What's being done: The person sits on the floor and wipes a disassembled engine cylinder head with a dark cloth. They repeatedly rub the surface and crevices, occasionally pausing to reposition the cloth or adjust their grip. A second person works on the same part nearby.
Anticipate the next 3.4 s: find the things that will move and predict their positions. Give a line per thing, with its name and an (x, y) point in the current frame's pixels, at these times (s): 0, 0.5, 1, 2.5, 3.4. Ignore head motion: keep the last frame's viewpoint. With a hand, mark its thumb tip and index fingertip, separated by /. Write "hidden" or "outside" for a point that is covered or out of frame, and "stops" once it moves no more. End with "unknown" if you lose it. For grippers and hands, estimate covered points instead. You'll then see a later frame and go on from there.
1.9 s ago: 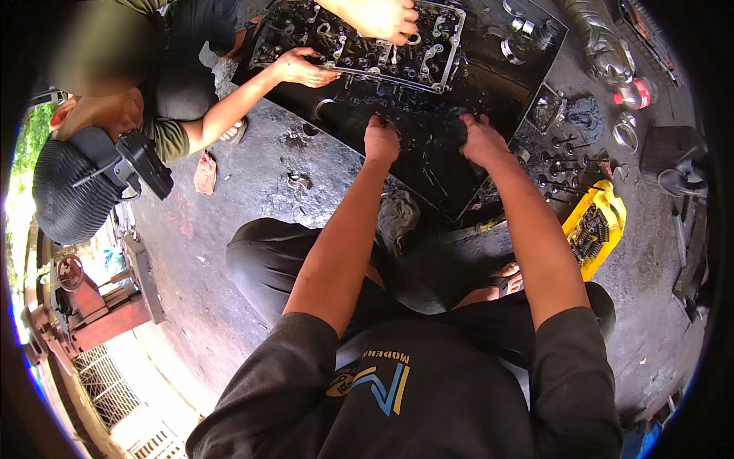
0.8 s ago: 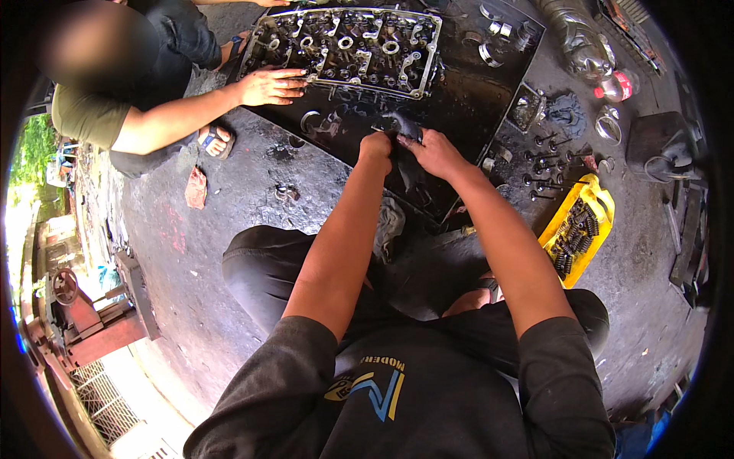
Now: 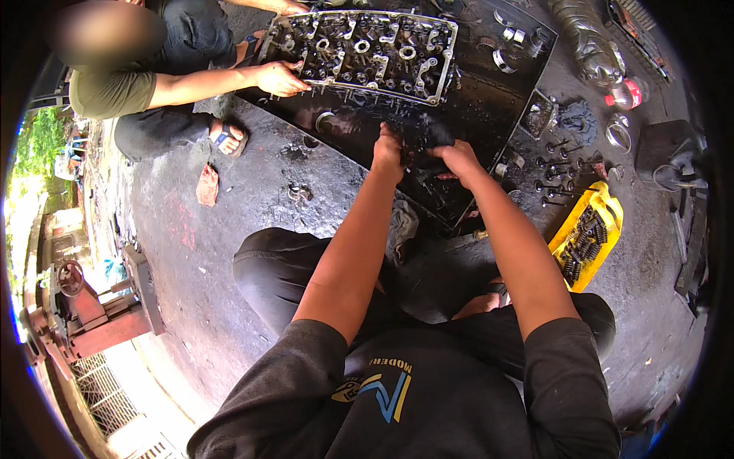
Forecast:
dark cloth: (435, 138) (462, 134) (473, 159) (445, 153) (459, 153)
left hand: (384, 122)/(403, 131) (437, 158)/(436, 158) (474, 154)/(478, 149) (453, 202)/(437, 188) (445, 182)/(437, 168)
right hand: (430, 154)/(436, 150) (443, 143)/(454, 140) (491, 133)/(495, 136) (462, 155)/(451, 134) (467, 159)/(471, 134)

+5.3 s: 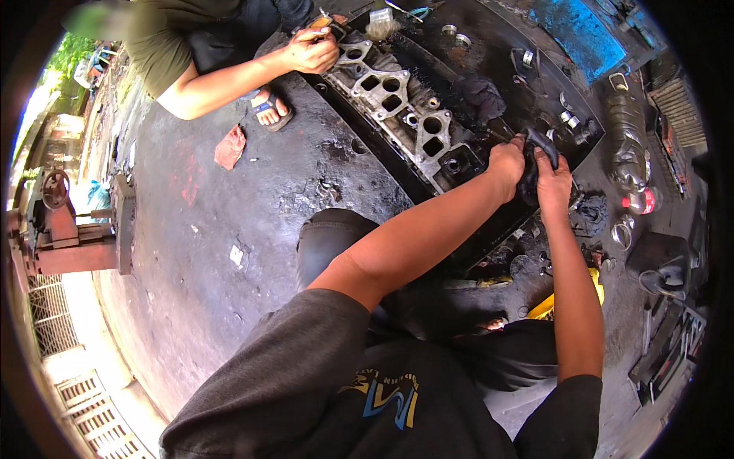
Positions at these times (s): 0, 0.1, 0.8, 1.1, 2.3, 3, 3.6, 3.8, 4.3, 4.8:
dark cloth: (537, 163) (536, 163) (538, 151) (535, 149) (511, 196) (503, 198) stops
metal engine valve: hidden hidden (505, 134) (478, 114) (515, 143) (567, 187) (619, 225) (595, 232) (587, 243) (585, 239)
left hand: (519, 134)/(521, 146) (519, 133)/(519, 144) (516, 123)/(520, 135) (492, 107)/(507, 118) (518, 160)/(519, 162) (566, 198)/(561, 194) (546, 178)/(542, 160) (539, 187)/(535, 169) (531, 190)/(529, 175) (528, 191)/(525, 174)
right hand: (534, 149)/(540, 149) (535, 148)/(540, 149) (546, 133)/(541, 137) (547, 138)/(539, 140) (511, 187)/(519, 194) (580, 200)/(577, 188) (627, 217)/(629, 217) (610, 227)/(610, 227) (600, 238)/(600, 237) (600, 236)/(599, 237)

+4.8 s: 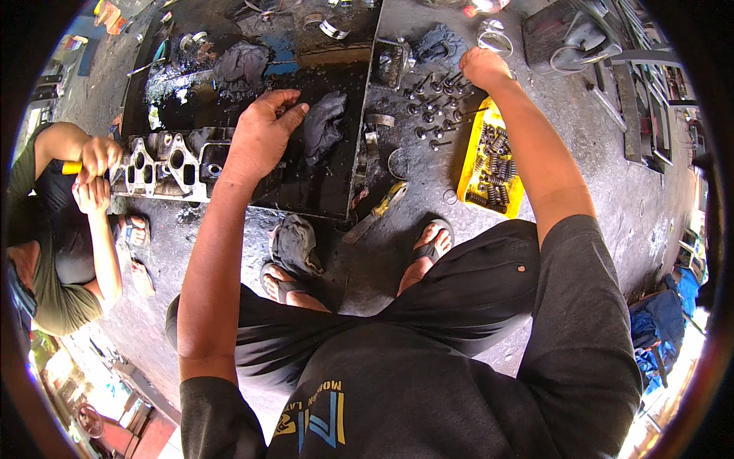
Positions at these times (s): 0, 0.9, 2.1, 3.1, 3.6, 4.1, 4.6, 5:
left hand: (303, 109)/(294, 97) (308, 114)/(299, 103) (308, 112)/(297, 101) (337, 178)/(329, 166) (341, 188)/(334, 181) (340, 186)/(333, 180) (339, 186)/(333, 180) (346, 188)/(343, 183)
right hand: (466, 63)/(469, 64) (465, 61)/(467, 53) (470, 71)/(470, 63) (474, 178)/(486, 155) (487, 178)/(494, 161) (506, 167)/(506, 163) (492, 169)/(500, 161) (484, 168)/(495, 158)

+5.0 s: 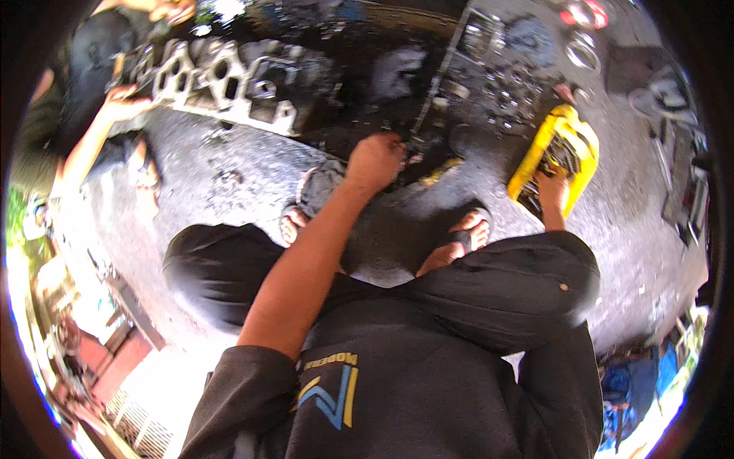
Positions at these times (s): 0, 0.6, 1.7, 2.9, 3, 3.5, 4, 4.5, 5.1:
dark cloth: (397, 73) (397, 73) (384, 107) (396, 92) (392, 92) (388, 102) (394, 76) (391, 108) (395, 83)
handful of small metal engine parts: (548, 170) (459, 103) hidden hidden hidden hidden hidden hidden hidden
left hand: (400, 148)/(397, 142) (378, 123)/(392, 122) (351, 110)/(365, 103) (358, 104)/(364, 99) (357, 102)/(365, 96) (360, 98)/(380, 98) (365, 111)/(376, 112) (373, 106)/(372, 97) (375, 105)/(372, 94)
right hand: (536, 173)/(549, 166) (471, 120)/(465, 92) (378, 104)/(382, 82) (400, 91)/(398, 68) (398, 95)/(394, 72) (378, 96)/(390, 80) (406, 94)/(401, 59) (374, 94)/(384, 96) (380, 76)/(397, 85)

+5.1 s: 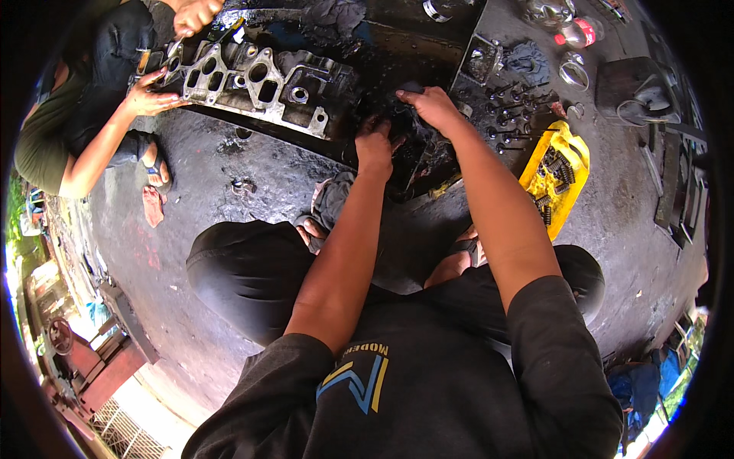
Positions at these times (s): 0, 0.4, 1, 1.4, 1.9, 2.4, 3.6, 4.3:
dark cloth: (407, 101) (376, 106) (395, 114) (395, 114) (395, 114) (391, 120) (400, 88) (404, 100)
metal engine valve: hidden hidden (397, 109) (516, 80) (499, 91) hidden hidden hidden
left hand: (390, 121)/(386, 111) (389, 129)/(384, 118) (409, 112)/(397, 101) (379, 137)/(376, 131) (385, 147)/(377, 137) (390, 151)/(376, 141) (377, 102)/(389, 103) (377, 124)/(381, 124)
right hand: (395, 95)/(409, 103) (378, 112)/(392, 106) (405, 102)/(414, 98) (525, 79)/(521, 65) (515, 85)/(507, 78) (421, 115)/(401, 100) (385, 90)/(405, 85) (415, 102)/(423, 77)

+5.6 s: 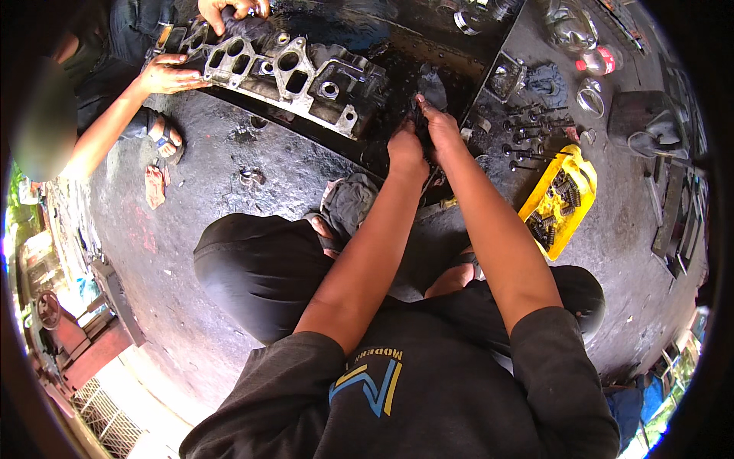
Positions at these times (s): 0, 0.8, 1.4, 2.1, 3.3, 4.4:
dark cloth: (429, 101) (408, 96) (412, 106) (412, 106) (436, 113) (414, 105)
metal engine valve: hidden hidden (430, 97) (526, 107) hidden hidden
left hand: (405, 116)/(413, 109) (396, 147)/(394, 144) (398, 127)/(400, 123) (392, 150)/(385, 143) (398, 133)/(399, 132) (403, 127)/(403, 127)
right hand: (418, 97)/(412, 105) (400, 115)/(411, 111) (440, 88)/(439, 77) (542, 98)/(538, 94) (432, 114)/(438, 96) (416, 95)/(430, 87)

